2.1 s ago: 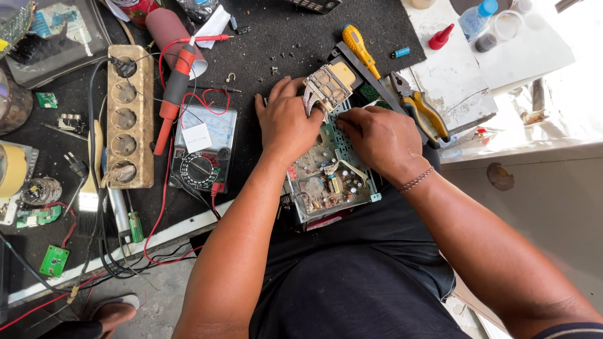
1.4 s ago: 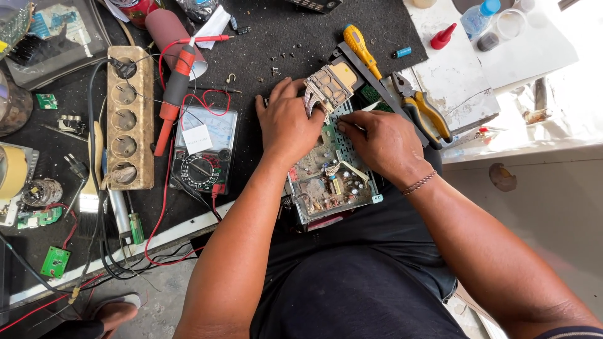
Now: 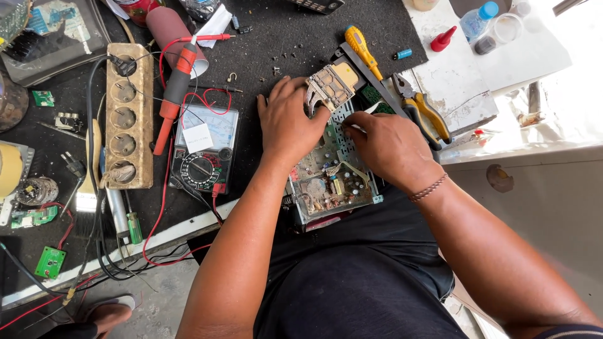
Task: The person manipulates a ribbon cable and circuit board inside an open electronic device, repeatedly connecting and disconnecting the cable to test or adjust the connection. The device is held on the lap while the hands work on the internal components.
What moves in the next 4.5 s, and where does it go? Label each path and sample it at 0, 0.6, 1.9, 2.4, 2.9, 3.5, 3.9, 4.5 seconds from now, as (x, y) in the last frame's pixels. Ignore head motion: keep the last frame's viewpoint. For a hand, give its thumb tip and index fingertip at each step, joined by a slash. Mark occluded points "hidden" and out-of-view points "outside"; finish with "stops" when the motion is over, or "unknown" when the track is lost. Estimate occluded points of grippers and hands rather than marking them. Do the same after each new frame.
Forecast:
open metal chassis with main circuit board: (330, 173) (328, 169) (327, 167) (323, 167) stops
small metal clipper tool: (370, 108) (326, 116) (330, 107) (329, 113) (328, 111) (330, 106) stops
left hand: (325, 110)/(313, 111) (303, 125)/(303, 91) (328, 150)/(309, 106) (317, 155)/(301, 104) (313, 155)/(302, 101) (317, 154)/(299, 113) stops
right hand: (349, 128)/(347, 125) (320, 128)/(337, 128) (331, 119)/(342, 123) (328, 124)/(343, 132) (315, 124)/(335, 130) (313, 118)/(338, 125) (314, 119)/(336, 127) (317, 119)/(337, 122)

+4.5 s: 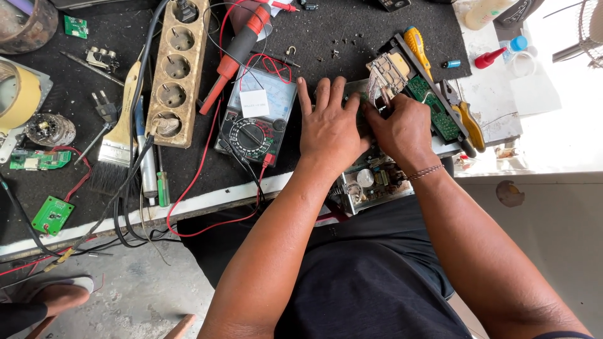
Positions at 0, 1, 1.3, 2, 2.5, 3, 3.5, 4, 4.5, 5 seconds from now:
small tan circuit board with ribbon cable: (389, 72) (363, 70) (364, 70) (365, 71) (362, 70) (361, 70) (359, 72) (363, 78) (364, 80) (366, 82)
black front panel with green circuit strip: (432, 96) (410, 67) (409, 66) (410, 66) (409, 65) (409, 64) (406, 63) (402, 64) stops
left hand: (368, 140)/(356, 98) (371, 140)/(353, 110) (370, 138)/(354, 111) (372, 138)/(355, 104) (373, 139)/(354, 108) stops

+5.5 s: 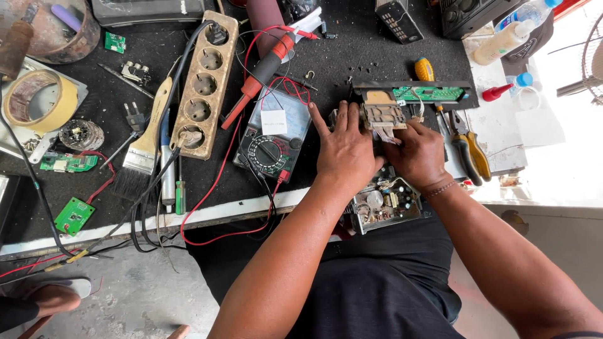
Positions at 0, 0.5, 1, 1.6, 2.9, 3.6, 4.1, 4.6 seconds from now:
open metal chassis with main circuit board: (382, 176) (382, 175) (381, 166) (380, 169) (385, 162) (386, 170) (382, 164) (390, 163)
small tan circuit board with ribbon cable: (383, 110) (382, 109) (382, 87) (387, 91) (387, 74) stops
small metal clipper tool: hidden hidden (424, 87) (427, 101) (443, 168) (448, 157) (471, 157) (464, 171)
left hand: (382, 161)/(367, 137) (383, 160)/(369, 129) (384, 158)/(366, 122) (385, 162)/(371, 120) (369, 178)/(339, 137) (351, 177)/(345, 143) (353, 170)/(340, 144) (348, 186)/(346, 155)
right hand: (383, 137)/(396, 143) (382, 142)/(399, 145) (408, 109)/(424, 116) (400, 110)/(403, 126) (422, 171)/(423, 166) (430, 163)/(435, 160) (445, 163)/(443, 154) (465, 186)/(447, 175)

